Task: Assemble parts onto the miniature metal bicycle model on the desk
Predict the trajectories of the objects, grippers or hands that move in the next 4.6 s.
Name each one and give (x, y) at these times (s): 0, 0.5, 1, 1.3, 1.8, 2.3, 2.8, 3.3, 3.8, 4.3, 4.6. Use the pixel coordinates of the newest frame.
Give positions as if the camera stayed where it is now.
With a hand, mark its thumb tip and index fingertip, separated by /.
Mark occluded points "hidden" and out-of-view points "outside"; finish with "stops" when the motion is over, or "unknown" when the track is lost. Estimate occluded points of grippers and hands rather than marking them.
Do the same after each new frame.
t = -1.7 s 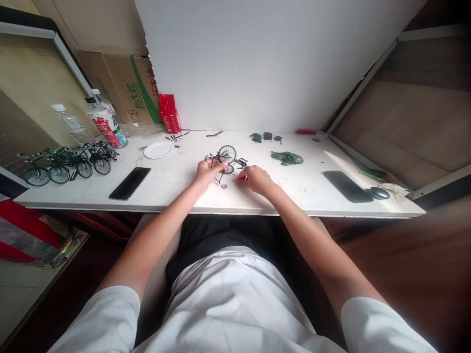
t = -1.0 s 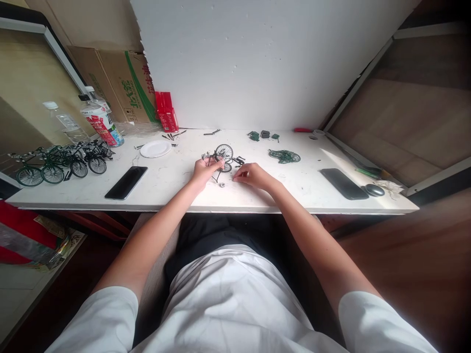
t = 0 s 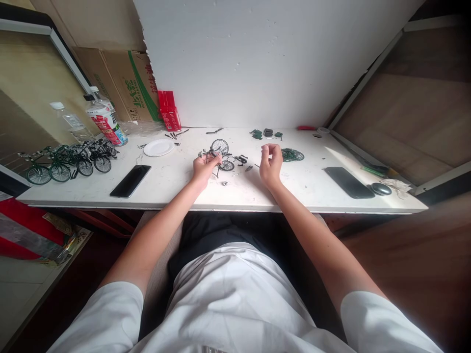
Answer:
miniature metal bicycle model: (213, 154) (204, 150) (205, 150) stops
loose miniature bicycle wheel: (227, 166) (227, 166) (227, 166) (227, 166) (227, 166) (227, 166) (227, 166) (227, 166) (221, 165) (235, 162) hidden
left hand: (222, 155)/(219, 156) (213, 149)/(209, 152) (214, 150)/(210, 152) stops
right hand: (267, 146)/(263, 149) (260, 153)/(261, 145) (244, 166)/(242, 160) (239, 171)/(238, 167) (255, 162)/(254, 151) (266, 155)/(263, 155) (260, 163)/(259, 164) (249, 158)/(247, 156) (226, 165)/(225, 164) (243, 156)/(240, 151) (226, 165)/(225, 165)

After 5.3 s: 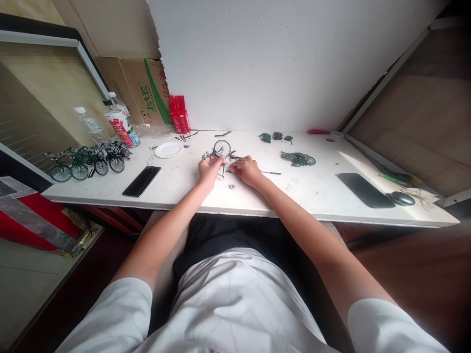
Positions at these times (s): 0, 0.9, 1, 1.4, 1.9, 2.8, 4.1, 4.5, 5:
miniature metal bicycle model: (217, 154) (217, 155) (217, 155) (216, 154) (215, 154) (223, 156) (231, 162) stops
tiny thin black rod part: hidden hidden hidden hidden hidden (242, 165) (240, 167) (231, 206) hidden
left hand: (226, 155)/(221, 157) (227, 155)/(221, 157) (226, 155)/(221, 157) (225, 155)/(220, 156) (223, 154)/(218, 156) (231, 159)/(228, 160) (238, 169)/(232, 170) (236, 168)/(229, 170) (235, 167)/(230, 168)
right hand: (233, 168)/(229, 168) (229, 169)/(229, 171) (229, 168)/(230, 171) (232, 167)/(230, 168) (230, 167)/(230, 165) (244, 168)/(245, 167) (242, 166)/(242, 168) (239, 174)/(240, 177) (235, 221)/(241, 223)

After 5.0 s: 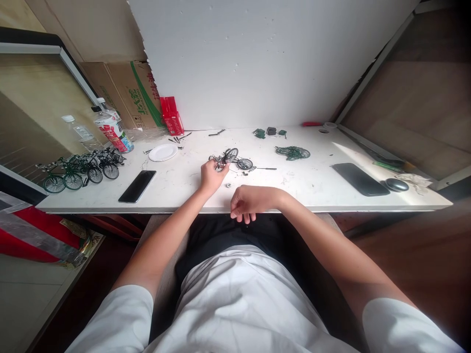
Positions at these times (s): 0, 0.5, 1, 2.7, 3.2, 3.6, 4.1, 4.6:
right hand: (232, 219)/(238, 222) (235, 228)/(226, 235) (242, 243)/(239, 248) unknown

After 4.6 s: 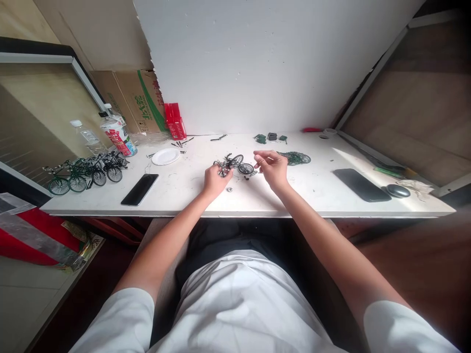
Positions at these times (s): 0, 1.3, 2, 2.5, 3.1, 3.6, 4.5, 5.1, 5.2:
tiny thin black rod part: (255, 154) (240, 173) (240, 173) (240, 173) (240, 173) (239, 172) hidden hidden hidden
right hand: (253, 154)/(253, 155) (239, 173)/(243, 174) (238, 174)/(244, 176) (238, 174)/(244, 175) stops

